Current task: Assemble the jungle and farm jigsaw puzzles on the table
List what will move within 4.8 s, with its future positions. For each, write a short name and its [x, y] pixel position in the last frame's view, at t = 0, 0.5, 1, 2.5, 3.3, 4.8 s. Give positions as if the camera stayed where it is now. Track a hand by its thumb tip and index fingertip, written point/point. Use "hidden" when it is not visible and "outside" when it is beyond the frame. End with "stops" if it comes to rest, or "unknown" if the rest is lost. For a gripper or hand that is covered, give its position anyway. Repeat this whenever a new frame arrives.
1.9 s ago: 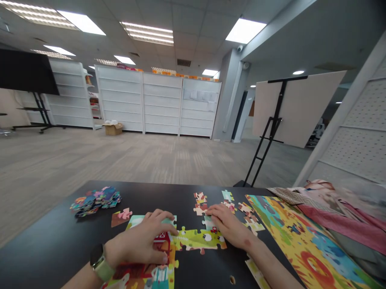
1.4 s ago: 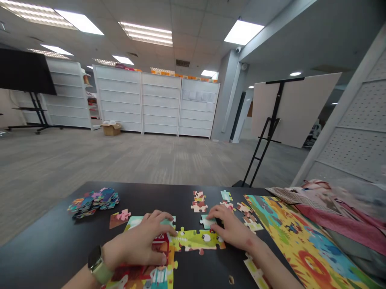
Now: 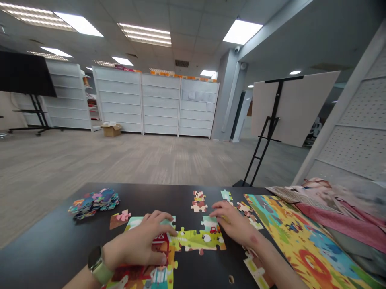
cow face puzzle piece: [230, 207] [233, 209] [212, 224] [185, 257] stops
cow rump puzzle piece: [198, 196] [198, 196] [198, 196] [206, 205] [220, 249] [220, 255]
left hand: [161, 266]/[178, 239] [163, 265]/[178, 239] [166, 262]/[177, 235] [180, 256]/[179, 236] [177, 253]/[179, 237] [178, 252]/[180, 238]
right hand: [222, 216]/[213, 217] [232, 210]/[227, 207] [214, 219]/[211, 215] [202, 199]/[201, 198] [227, 260]/[219, 245] [231, 212]/[233, 214]

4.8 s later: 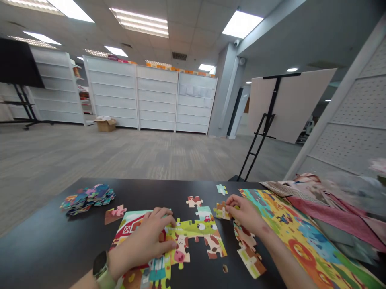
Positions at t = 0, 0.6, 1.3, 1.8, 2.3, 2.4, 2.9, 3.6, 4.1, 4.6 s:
grass and fence post puzzle piece: [223, 211] [223, 211] outside outside stops
white fence corner puzzle piece: [252, 262] [252, 262] [252, 262] [252, 262] [248, 268] [248, 273] [248, 281] stops
cow belly puzzle piece: [245, 238] [245, 238] [245, 238] [245, 238] [245, 238] [245, 238] [245, 238] [255, 248] stops
green grass and chick puzzle piece: hidden hidden [234, 220] [234, 220] [234, 220] [234, 220] [234, 220] [234, 220] [235, 219] outside
right hand: [226, 205]/[227, 208] [227, 207]/[229, 211] outside outside [256, 279]/[254, 270] [257, 283]/[252, 267] [253, 252]/[254, 238] [251, 248]/[254, 244] [241, 227]/[231, 211] outside

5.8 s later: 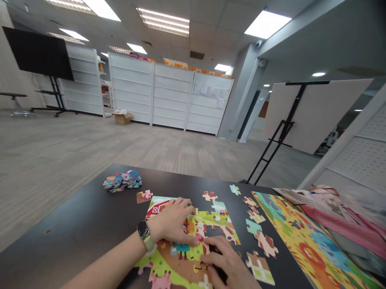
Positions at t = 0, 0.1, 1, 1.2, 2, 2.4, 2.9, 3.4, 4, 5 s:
white fence corner puzzle piece: [260, 268] [260, 268] [260, 268] [262, 270] [262, 286] [260, 280] stops
cow belly puzzle piece: [266, 244] [266, 244] [266, 244] [266, 244] [266, 244] [267, 246] [284, 254] [279, 258] [279, 259] [226, 287]
right hand: [217, 264]/[203, 261] [219, 266]/[203, 262] [223, 270]/[208, 261] [272, 274]/[259, 259] outside/[262, 270] [267, 252]/[264, 237] [271, 249]/[282, 252] [286, 249]/[281, 246] [284, 251]/[280, 248] [228, 269]/[228, 277]

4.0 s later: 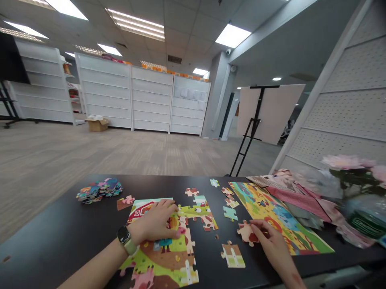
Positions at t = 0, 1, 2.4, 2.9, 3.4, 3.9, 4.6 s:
spotted cow back puzzle piece: [192, 192] [192, 192] [192, 192] [192, 192] [192, 192] [184, 188] [205, 219]
cow belly puzzle piece: [248, 233] [205, 265] [205, 267] [225, 244] [250, 236] stops
right hand: [251, 225]/[249, 224] [207, 250]/[207, 257] [205, 249]/[208, 259] [228, 230]/[224, 232] [214, 199]/[211, 199] [183, 189]/[183, 187] [209, 214]/[215, 222]

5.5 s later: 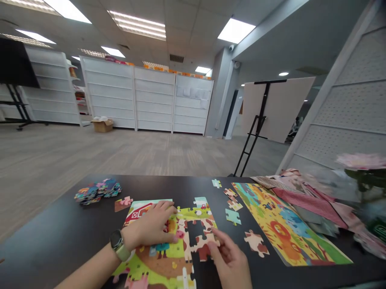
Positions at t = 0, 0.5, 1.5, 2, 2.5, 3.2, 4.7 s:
spotted cow back puzzle piece: [204, 246] [202, 252] [205, 237] [207, 237] [203, 222] [192, 227] [197, 229]
left hand: [176, 242]/[178, 215] [177, 243]/[179, 215] [176, 243]/[178, 215] [177, 243]/[178, 215] [177, 245]/[178, 216] [179, 243]/[178, 215] [184, 244]/[193, 238]
right hand: [209, 240]/[209, 229] [204, 241]/[205, 234] [209, 234]/[207, 222] [211, 232]/[221, 243] [200, 223]/[205, 220] [195, 230]/[197, 240] [233, 208]/[233, 203]

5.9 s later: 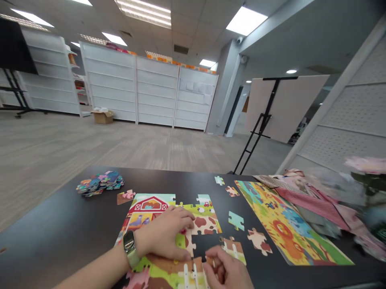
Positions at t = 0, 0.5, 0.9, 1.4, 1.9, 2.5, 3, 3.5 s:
white fence corner puzzle piece: [234, 250] [235, 252] [225, 269] [222, 268] stops
cow hind leg puzzle piece: [232, 191] [232, 191] [232, 191] [232, 191] [232, 191] [233, 191] [229, 231] [222, 248]
left hand: [192, 265]/[195, 234] [199, 269]/[196, 236] [201, 274]/[197, 235] [198, 262]/[196, 238] [195, 256]/[196, 237] [196, 254]/[195, 235] stops
right hand: [205, 265]/[204, 263] [237, 257]/[233, 240] [236, 277]/[221, 264] [264, 247]/[251, 231] [263, 250]/[256, 227] [232, 194]/[231, 185] [229, 233]/[226, 222] [219, 250]/[218, 242]

